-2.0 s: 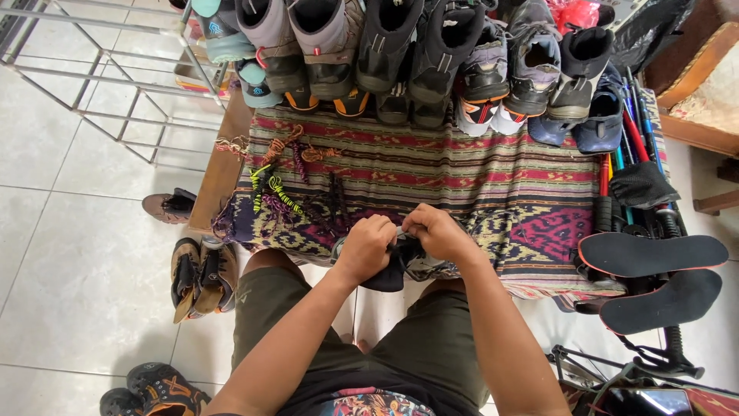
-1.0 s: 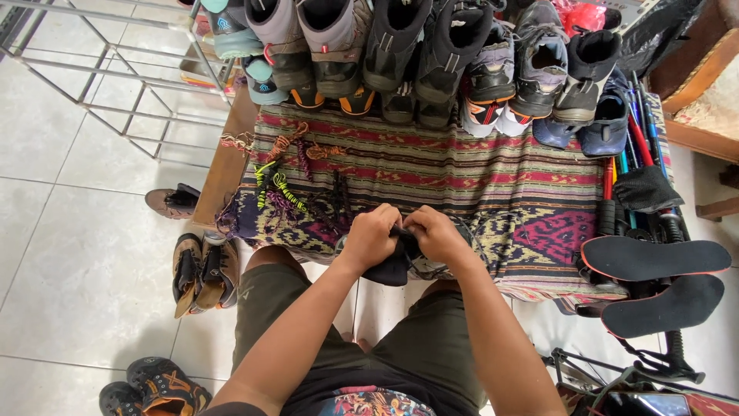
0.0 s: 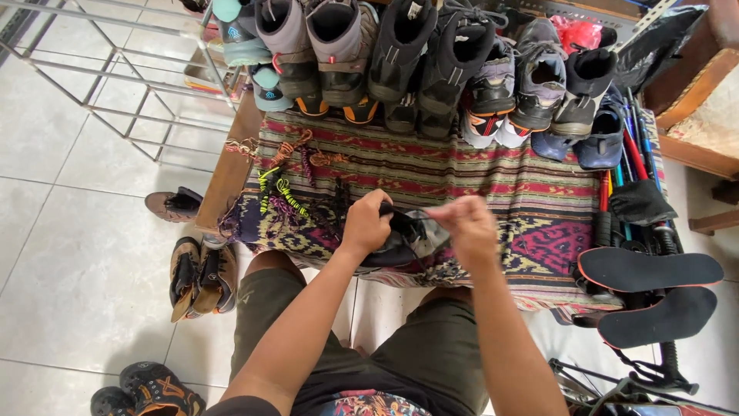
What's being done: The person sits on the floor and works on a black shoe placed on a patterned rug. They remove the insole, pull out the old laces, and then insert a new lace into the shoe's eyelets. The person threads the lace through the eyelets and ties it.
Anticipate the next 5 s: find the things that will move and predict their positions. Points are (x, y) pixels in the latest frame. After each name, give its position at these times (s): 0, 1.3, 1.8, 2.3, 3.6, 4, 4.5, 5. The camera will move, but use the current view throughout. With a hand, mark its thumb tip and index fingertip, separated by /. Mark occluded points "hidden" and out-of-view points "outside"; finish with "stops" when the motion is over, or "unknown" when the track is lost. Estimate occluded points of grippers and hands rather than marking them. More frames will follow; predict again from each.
grey and black hiking shoe: (400, 239) (407, 244) (406, 238) (410, 241) (406, 236) (394, 220) (398, 222) (400, 216)
black shoelace: (417, 222) (430, 244) (429, 235) (433, 226) (417, 239) (478, 256) (485, 253) (434, 232)
left hand: (391, 214)/(391, 208) (393, 231)/(390, 222) (393, 233)/(391, 226) (403, 243)/(402, 234) (386, 215)/(386, 213) (372, 209)/(369, 201) (438, 261)/(424, 212) (399, 234)/(406, 214)
right hand: (458, 203)/(455, 207) (465, 250)/(470, 237) (460, 239)/(470, 228) (476, 205)/(481, 195) (424, 248)/(423, 248) (581, 304)/(575, 294) (539, 275)/(535, 267) (462, 263)/(453, 252)

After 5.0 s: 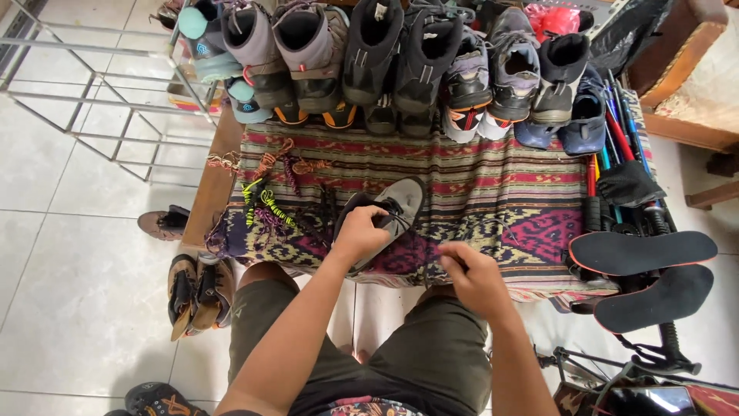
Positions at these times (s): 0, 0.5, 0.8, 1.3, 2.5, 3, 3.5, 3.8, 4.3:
black shoelace: (416, 233) (405, 224) (407, 224) (417, 229) (394, 223) (394, 220) (397, 225) (389, 230) (396, 223)
left hand: (382, 237)/(389, 217) (341, 158)/(359, 176) (328, 175)/(337, 140) (395, 210)/(400, 222) (371, 236)/(381, 204) (378, 237)/(384, 206) (379, 224)/(388, 209) (385, 198)/(382, 190) (384, 210)/(386, 215)
right hand: (445, 262)/(436, 252) (445, 252)/(436, 248) (437, 245)/(428, 238) (447, 249)/(446, 242) (399, 235)/(397, 233) (395, 235)/(394, 237) (395, 242)/(393, 244) (384, 231)/(386, 229) (491, 157)/(480, 151)

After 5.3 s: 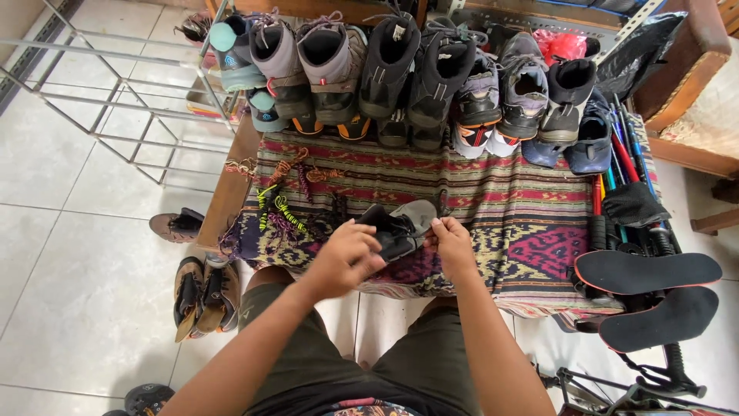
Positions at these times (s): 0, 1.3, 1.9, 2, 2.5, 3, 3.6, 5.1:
grey and black hiking shoe: (393, 233) (388, 239) (388, 237) (389, 239) (394, 249) (392, 262) (392, 261) (392, 244)
black shoelace: (416, 233) (451, 239) (442, 222) (447, 222) (409, 244) (413, 256) (405, 262) (404, 229)
left hand: (386, 263)/(369, 268) (369, 233)/(369, 225) (376, 233)/(367, 218) (366, 231)/(372, 223) (377, 252)/(393, 241) (381, 252)/(387, 266) (383, 250)/(389, 264) (389, 243)/(386, 231)
right hand: (436, 220)/(433, 226) (480, 251)/(491, 239) (504, 166)/(510, 169) (551, 162)/(553, 168) (547, 198)/(537, 187) (416, 241)/(416, 245) (398, 247)/(403, 250) (397, 244)/(395, 239)

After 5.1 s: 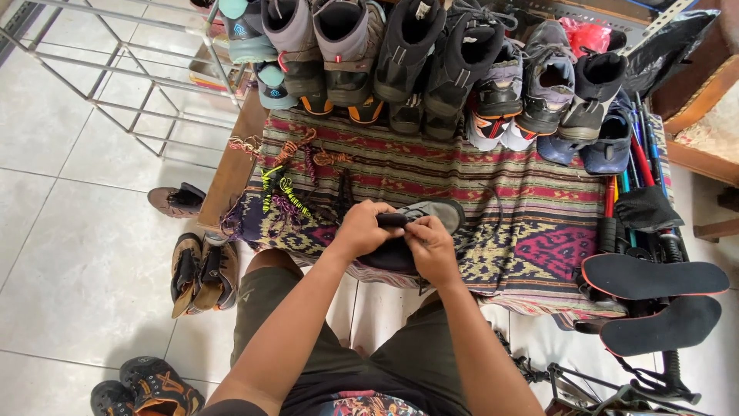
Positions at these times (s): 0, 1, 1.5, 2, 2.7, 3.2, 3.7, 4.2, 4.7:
black shoelace: (416, 220) (413, 233) (417, 259) (418, 260) (417, 266) (415, 266) (417, 265) (417, 259) (416, 220)
left hand: (400, 233)/(397, 221) (395, 225)/(396, 207) (404, 234)/(400, 191) (393, 228)/(396, 191) (397, 230)/(400, 194) (396, 232)/(402, 199) (396, 231)/(399, 194) (395, 227)/(396, 189) (394, 217)/(402, 211)
right hand: (406, 234)/(405, 229) (403, 231)/(406, 228) (413, 229)/(417, 209) (410, 226)/(416, 208) (410, 228)/(409, 213) (412, 231)/(408, 215) (409, 234)/(404, 223) (409, 234)/(418, 217) (417, 227)/(422, 234)

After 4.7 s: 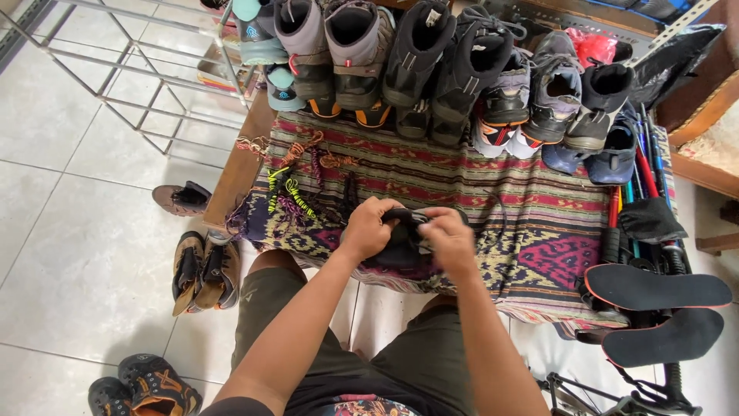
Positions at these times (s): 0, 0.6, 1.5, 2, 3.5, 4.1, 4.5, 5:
grey and black hiking shoe: (402, 237) (399, 228) (402, 228) (402, 226) (394, 226) (397, 224) (399, 223) (404, 220)
black shoelace: (420, 222) (447, 240) (431, 235) (423, 225) (404, 227) (412, 218) stops
left hand: (398, 218)/(406, 212) (371, 219)/(395, 211) (398, 211)/(401, 197) (395, 233)/(398, 222) (395, 247)/(397, 236) (395, 235)/(398, 218) (393, 236)/(397, 212) (397, 238)/(406, 212)
right hand: (421, 229)/(425, 236) (550, 239)/(556, 234) (455, 254)/(456, 235) (442, 246)/(441, 242) (418, 223)/(394, 222) (399, 240)/(401, 246) (412, 236)/(409, 240) (422, 216)/(411, 220)

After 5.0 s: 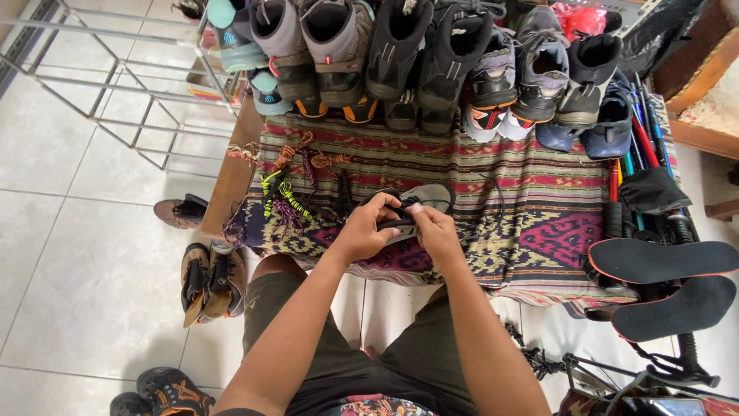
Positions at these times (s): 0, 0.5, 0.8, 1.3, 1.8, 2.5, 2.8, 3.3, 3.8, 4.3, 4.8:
grey and black hiking shoe: (400, 214) (401, 210) (401, 214) (379, 212) (386, 215) (388, 216) (382, 226) (391, 222) (407, 226) stops
black shoelace: (410, 206) (410, 204) (418, 206) (444, 205) (455, 220) (419, 208) (430, 238) (477, 232) (418, 205) stops
left hand: (393, 233)/(400, 206) (394, 227)/(394, 190) (399, 231)/(400, 194) (389, 225)/(389, 189) (394, 226)/(396, 198) (400, 238)/(400, 228) (440, 266)/(442, 233) (391, 205)/(387, 185) (392, 213)/(395, 210) (391, 218)/(395, 211) (377, 196)/(391, 210)
right hand: (418, 208)/(407, 213) (408, 226)/(411, 212) (411, 237)/(420, 215) (472, 213)/(469, 212) (471, 234)/(470, 235) (427, 214)/(427, 215) (435, 248)/(431, 252) (613, 263)/(608, 274) (454, 206)/(456, 193) (405, 216)/(406, 213) (404, 220)/(404, 215)

